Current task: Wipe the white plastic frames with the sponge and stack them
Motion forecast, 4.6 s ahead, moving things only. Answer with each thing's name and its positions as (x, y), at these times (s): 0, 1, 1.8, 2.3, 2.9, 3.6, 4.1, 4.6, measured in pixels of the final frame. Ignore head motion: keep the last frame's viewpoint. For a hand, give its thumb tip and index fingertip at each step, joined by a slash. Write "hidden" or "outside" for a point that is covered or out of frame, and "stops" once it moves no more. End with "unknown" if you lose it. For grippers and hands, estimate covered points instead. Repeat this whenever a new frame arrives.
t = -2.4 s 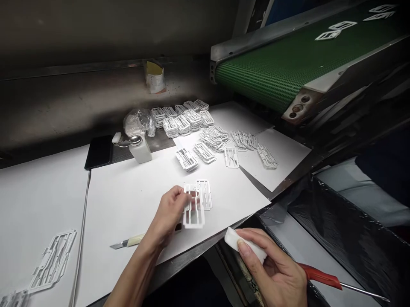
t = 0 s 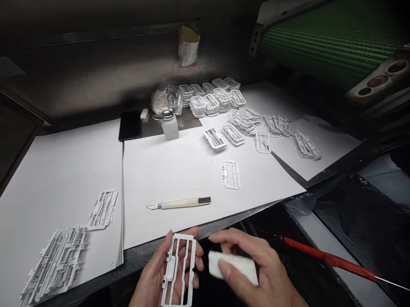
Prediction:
white sponge: (233, 268) (211, 239) (196, 297) (197, 279) (210, 271) (204, 298) (195, 303) (225, 263)
white plastic frame: (179, 271) (182, 267) (175, 253) (174, 252) (182, 248) (179, 265) (176, 260) (181, 258)
left hand: (179, 232)/(197, 230) (180, 229)/(192, 234) (170, 223)/(184, 215) (168, 224)/(182, 215) (172, 224)/(177, 215) (179, 226)/(187, 223) (172, 223)/(185, 215) (176, 231)/(184, 220)
right hand: (223, 262)/(209, 243) (208, 243)/(197, 232) (202, 295)/(190, 284) (202, 280)/(191, 273) (208, 277)/(197, 271) (201, 303)/(189, 291) (191, 300)/(180, 291) (222, 259)/(215, 254)

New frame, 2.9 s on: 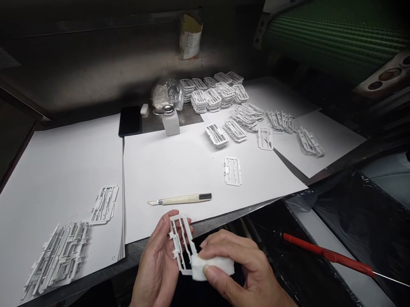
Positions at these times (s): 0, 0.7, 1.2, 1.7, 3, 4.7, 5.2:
white sponge: (211, 267) (206, 293) (197, 297) (227, 259) (184, 298) (229, 217) (286, 226)
white plastic frame: (183, 244) (183, 259) (180, 254) (184, 252) (172, 249) hidden (105, 206)
left hand: (173, 220)/(178, 211) (180, 222)/(188, 219) (174, 219)/(186, 211) (178, 226)/(185, 216) (175, 224)/(171, 213) unknown
right hand: (209, 273)/(198, 266) (203, 298)/(191, 286) (193, 295)/(182, 286) (224, 255)/(216, 250) outside/(179, 292) (226, 215)/(222, 209) (278, 221)/(275, 214)

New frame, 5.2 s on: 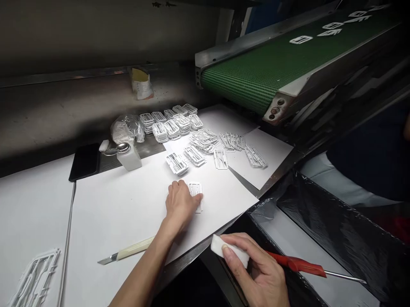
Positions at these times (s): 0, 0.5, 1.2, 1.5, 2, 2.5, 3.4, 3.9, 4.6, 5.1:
white sponge: (229, 252) (211, 253) outside outside outside outside (164, 302) outside (163, 246) (158, 270)
white plastic frame: (195, 197) (169, 253) outside outside outside outside (120, 296) (124, 294) outside outside
left hand: (200, 189)/(190, 185) (174, 229)/(176, 236) (133, 274)/(135, 275) (133, 274)/(135, 271) (132, 275)/(133, 279) (131, 272)/(133, 275) (109, 272)/(122, 247) (109, 272)/(129, 247) (123, 271)/(148, 261) (128, 272)/(143, 269)
right hand: (224, 247)/(220, 240) (208, 253)/(203, 244) (164, 305)/(153, 303) outside outside/(148, 306) outside (164, 301)/(149, 298) outside (160, 248)/(152, 243) (152, 271)/(140, 269)

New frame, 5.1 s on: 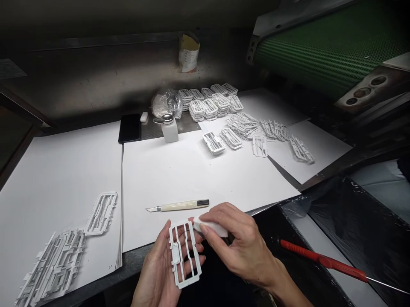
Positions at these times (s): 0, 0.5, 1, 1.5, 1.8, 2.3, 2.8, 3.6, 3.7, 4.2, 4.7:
white sponge: (209, 227) (216, 229) (195, 254) (221, 240) (218, 239) (208, 260) (186, 282) (186, 267) (188, 238) (185, 235) (197, 223)
white plastic frame: (185, 253) (188, 254) (185, 250) (182, 258) (184, 255) (184, 255) (185, 252) (185, 256) (187, 263) (189, 266) (187, 263)
left hand: (178, 223)/(190, 224) (180, 220)/(196, 223) (177, 222)/(190, 219) (188, 220)/(189, 229) (182, 220)/(187, 221) (180, 220)/(186, 219) (178, 219)/(186, 217) (174, 219)/(189, 219) (175, 220)/(185, 220) (178, 220)/(188, 224) (181, 219)/(193, 225)
right hand: (203, 226)/(194, 222) (215, 227)/(206, 221) (198, 256)/(187, 249) (217, 238)/(211, 232) (214, 238)/(208, 232) (208, 263)/(197, 257) (196, 283)/(187, 279) (189, 272)/(179, 267) (190, 248)/(179, 241) (189, 237)/(179, 232) (198, 224)/(190, 221)

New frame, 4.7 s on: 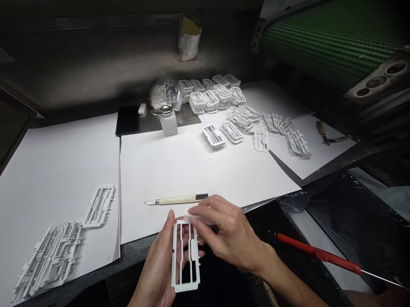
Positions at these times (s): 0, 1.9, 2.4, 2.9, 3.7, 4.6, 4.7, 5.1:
white sponge: (196, 217) hidden hidden (231, 219) (209, 270) (237, 242) (226, 241) (213, 276)
white plastic frame: (185, 255) hidden hidden (100, 206) stops
white plastic frame: (261, 140) (285, 139) (299, 158) (266, 185) (193, 245) (194, 265) (195, 263) (189, 255)
left hand: (179, 212)/(192, 219) (273, 147)/(262, 143) (279, 168)/(278, 163) unknown

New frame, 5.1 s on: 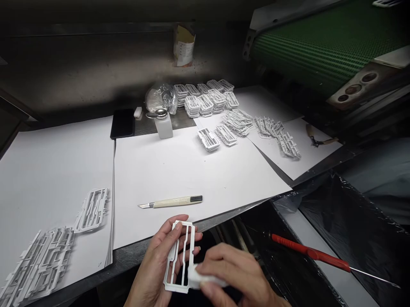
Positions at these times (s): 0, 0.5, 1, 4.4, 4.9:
white sponge: (205, 276) (202, 260) (214, 250) hidden hidden
white plastic frame: (180, 256) (181, 257) (180, 256) hidden (121, 207)
bunch of white plastic frames: (288, 144) (288, 144) (288, 144) (291, 156) (162, 216)
left hand: (185, 224)/(185, 217) (185, 224)/(185, 217) (182, 221)/(187, 214) (308, 145)/(298, 149) (178, 201)/(161, 196)
right hand: (206, 280)/(195, 271) (206, 271)/(194, 263) (215, 254)/(205, 246) unknown

